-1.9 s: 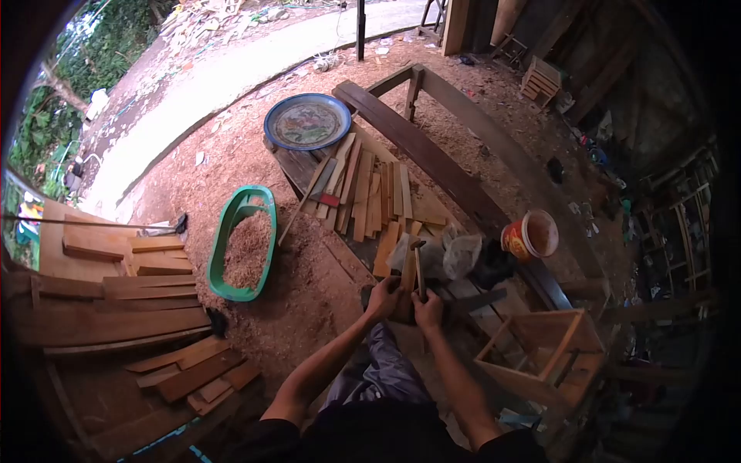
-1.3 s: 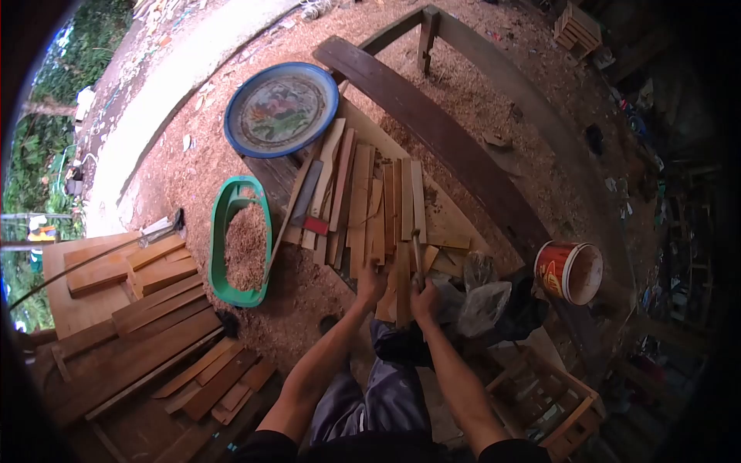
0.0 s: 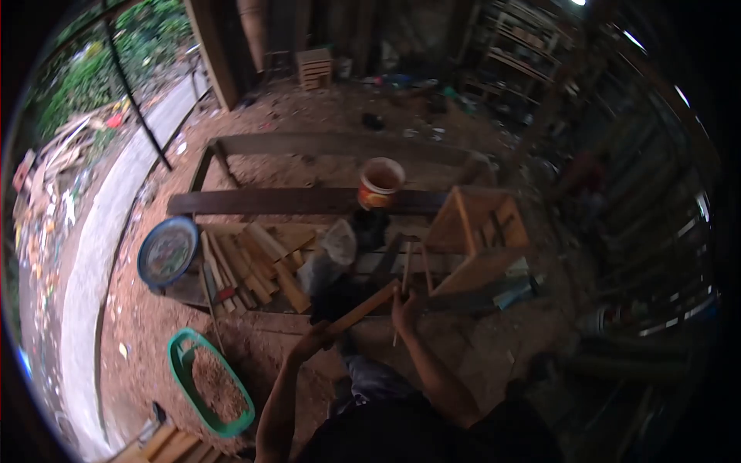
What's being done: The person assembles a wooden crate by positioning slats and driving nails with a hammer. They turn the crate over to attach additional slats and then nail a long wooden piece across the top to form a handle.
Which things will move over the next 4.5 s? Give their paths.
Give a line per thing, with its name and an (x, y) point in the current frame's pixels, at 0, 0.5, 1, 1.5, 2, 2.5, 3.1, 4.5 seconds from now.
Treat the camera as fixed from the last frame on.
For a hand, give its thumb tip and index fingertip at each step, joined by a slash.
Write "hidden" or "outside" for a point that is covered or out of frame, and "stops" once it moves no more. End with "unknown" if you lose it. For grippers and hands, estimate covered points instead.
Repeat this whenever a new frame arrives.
wooden-handled hammer: (405, 285) (530, 297) (545, 265) (550, 240) (544, 226) (528, 218) (526, 208) (538, 253)
flat wooden slat: (362, 309) (461, 275) (491, 237) (486, 222) (484, 225) (489, 219) (485, 218) (482, 226)
left hand: (334, 331)/(335, 332) (454, 271)/(454, 269) (518, 229)/(516, 224) (511, 209)/(506, 204) (512, 216)/(507, 204) (531, 226)/(526, 220) (531, 227)/(525, 222) (521, 230)/(513, 221)
right hand: (396, 284)/(400, 286) (525, 294)/(521, 295) (541, 267)/(539, 269) (547, 242)/(543, 244) (543, 227)/(539, 228) (527, 219)/(523, 221) (525, 208)/(519, 211) (540, 256)/(536, 266)

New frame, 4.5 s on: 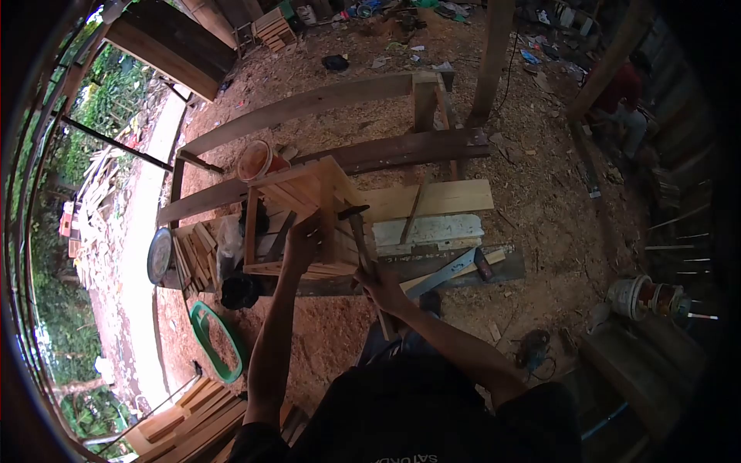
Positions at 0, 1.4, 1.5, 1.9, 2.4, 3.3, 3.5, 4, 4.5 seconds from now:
wooden-handled hammer: (367, 264) (369, 187) (366, 168) (338, 144) (337, 144) (338, 142) (343, 146) (354, 239) (350, 256)
left hand: (325, 230)/(323, 213) (332, 257)/(321, 230) (332, 266)/(323, 227) (333, 265)/(322, 226) (335, 266)/(322, 230) (329, 259)/(322, 232) (324, 251)/(324, 233) (327, 255)/(330, 244) (322, 252)/(323, 245)
right hand: (360, 272)/(359, 285) (356, 191)/(359, 191) (351, 171)/(358, 172) (327, 151)/(335, 150) (329, 151)/(336, 149) (328, 146)/(337, 148) (331, 153)/(339, 152) (341, 256)/(349, 250) (336, 262)/(346, 263)

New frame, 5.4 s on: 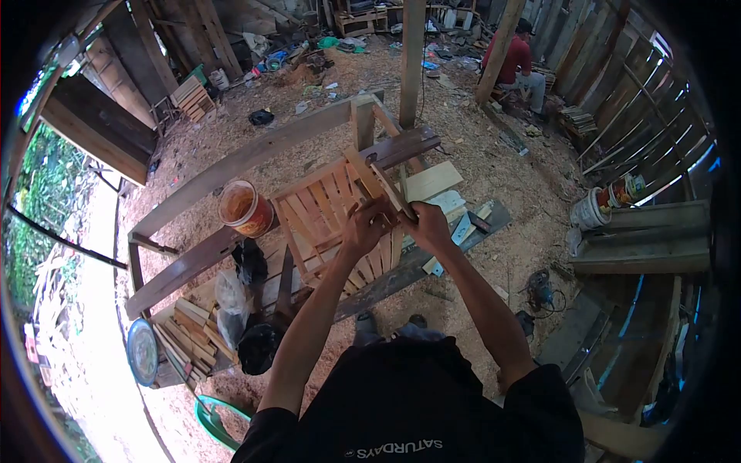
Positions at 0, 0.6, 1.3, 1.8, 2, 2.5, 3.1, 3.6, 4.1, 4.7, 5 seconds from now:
wooden-handled hammer: (399, 204) (397, 201) (394, 202) (396, 198) (397, 199) (396, 201) (397, 201) (397, 203) (401, 206) (406, 206) (436, 224)
left hand: (388, 217)/(390, 213) (375, 211)/(385, 206) (395, 220)/(391, 212) (393, 221)/(391, 212) (392, 221)/(387, 206) (370, 218)/(381, 203) (388, 217)/(381, 201) (395, 222)/(391, 210) (396, 224)/(390, 215) (394, 225)/(395, 218) (396, 226)/(395, 221)
right hand: (398, 217)/(409, 219) (400, 218)/(408, 216) (398, 219)/(404, 211) (399, 215)/(405, 212) (397, 214)/(406, 212) (397, 216)/(408, 215) (398, 217)/(410, 216) (399, 217)/(409, 216) (400, 218)/(401, 206) (401, 219)/(406, 206) (432, 234)/(436, 227)

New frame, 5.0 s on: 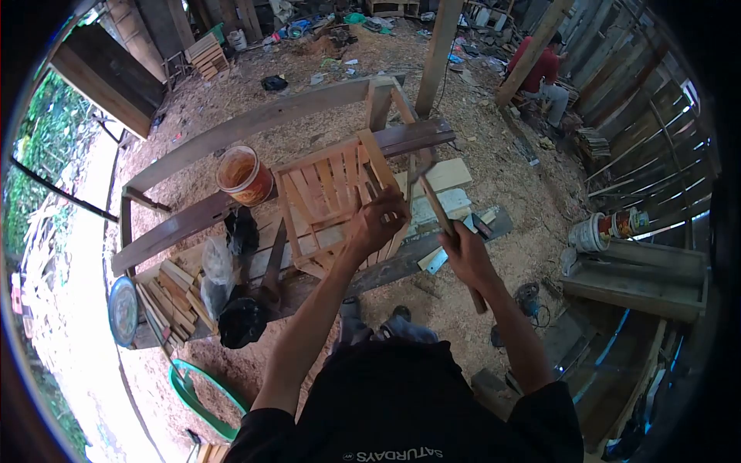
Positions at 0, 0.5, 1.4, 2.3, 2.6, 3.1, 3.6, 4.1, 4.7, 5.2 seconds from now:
wooden-handled hammer: (446, 227) (437, 243) (437, 242) (439, 241) (438, 239) (433, 244) (441, 238) (438, 249) stops
left hand: (404, 222)/(403, 216) (404, 220)/(404, 212) (404, 220)/(403, 209) (395, 216)/(399, 204) stops
right hand: (441, 237)/(445, 229) (447, 265)/(449, 244) (447, 265)/(449, 245) (445, 267)/(448, 246) (444, 265)/(448, 243) (441, 267)/(445, 247) (442, 265)/(445, 245) (443, 267)/(446, 247) (440, 267)/(443, 246) (442, 265)/(447, 241)

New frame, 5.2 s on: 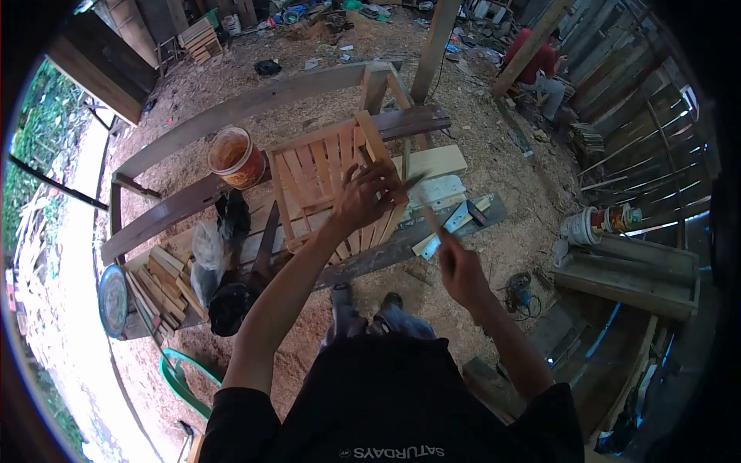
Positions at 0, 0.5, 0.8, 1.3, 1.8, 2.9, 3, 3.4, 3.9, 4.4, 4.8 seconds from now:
wooden-handled hammer: (437, 228) (449, 220) (447, 220) (436, 225) (431, 234) (437, 209) (434, 201) (405, 156) (412, 145) (419, 147) (435, 146)
flat wooden slat: (380, 153) (380, 152) (380, 152) (380, 152) (380, 153) (374, 155) (376, 157) (377, 158) (381, 158) (399, 168) (386, 185)
slatted wooden crate: (336, 189) (336, 188) (336, 188) (336, 188) (336, 187) (332, 191) (331, 192) (332, 195) (334, 190) (349, 182) (347, 178)
left hand: (391, 199)/(396, 187) (390, 199)/(396, 185) (389, 198)/(394, 186) (389, 197)/(393, 185) (389, 196)/(393, 184) (370, 187)/(377, 173) (342, 183)/(344, 164) (287, 222)/(286, 222) (279, 206)/(287, 207) (312, 206)/(297, 217) (323, 187)/(317, 188)
right hand: (442, 248)/(448, 223) (445, 249)/(450, 226) (444, 251)/(447, 229) (441, 251)/(445, 227) (437, 258)/(441, 234) (427, 220)/(436, 220) (416, 200)/(424, 204) (387, 152)/(392, 159) (401, 135)/(405, 132) (411, 122)/(410, 121) (421, 132)/(420, 126)

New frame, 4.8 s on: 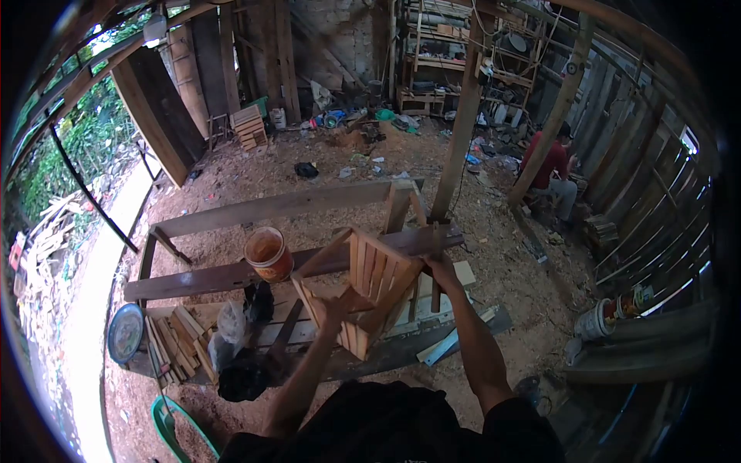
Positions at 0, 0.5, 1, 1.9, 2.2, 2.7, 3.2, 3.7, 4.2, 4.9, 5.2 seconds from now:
wooden-handled hammer: (437, 266) (439, 312) (428, 298) (440, 258) (447, 260) (443, 296) (389, 305) (378, 310) (375, 310) (378, 318) (390, 368)
flat wooden slat: (391, 299) (363, 307) (356, 297) (354, 280) (350, 279) (336, 291) stops
slatted wooden crate: (359, 291) (366, 284) (361, 281) (371, 275) (370, 276) (365, 289) (364, 292) (365, 290) (363, 289) (348, 293) (348, 304)
left hand: (339, 296)/(334, 296) (335, 260)/(337, 256) (315, 269)/(313, 259) (343, 293)/(329, 279) (378, 321)/(350, 302) (357, 337)/(333, 315) (351, 335)/(338, 320) (356, 336)/(346, 321) (355, 333)/(346, 322) (353, 333)/(343, 321) (341, 374)/(338, 364)
right hand: (425, 254)/(425, 250) (423, 301)/(426, 307) (406, 298)/(411, 292) (421, 256)/(430, 257) (428, 255)/(438, 264) (422, 289)/(439, 293) (372, 323)/(378, 306) (365, 329)/(374, 319) (365, 328)/(372, 318) (363, 330)/(373, 320) (378, 374)/(386, 367)

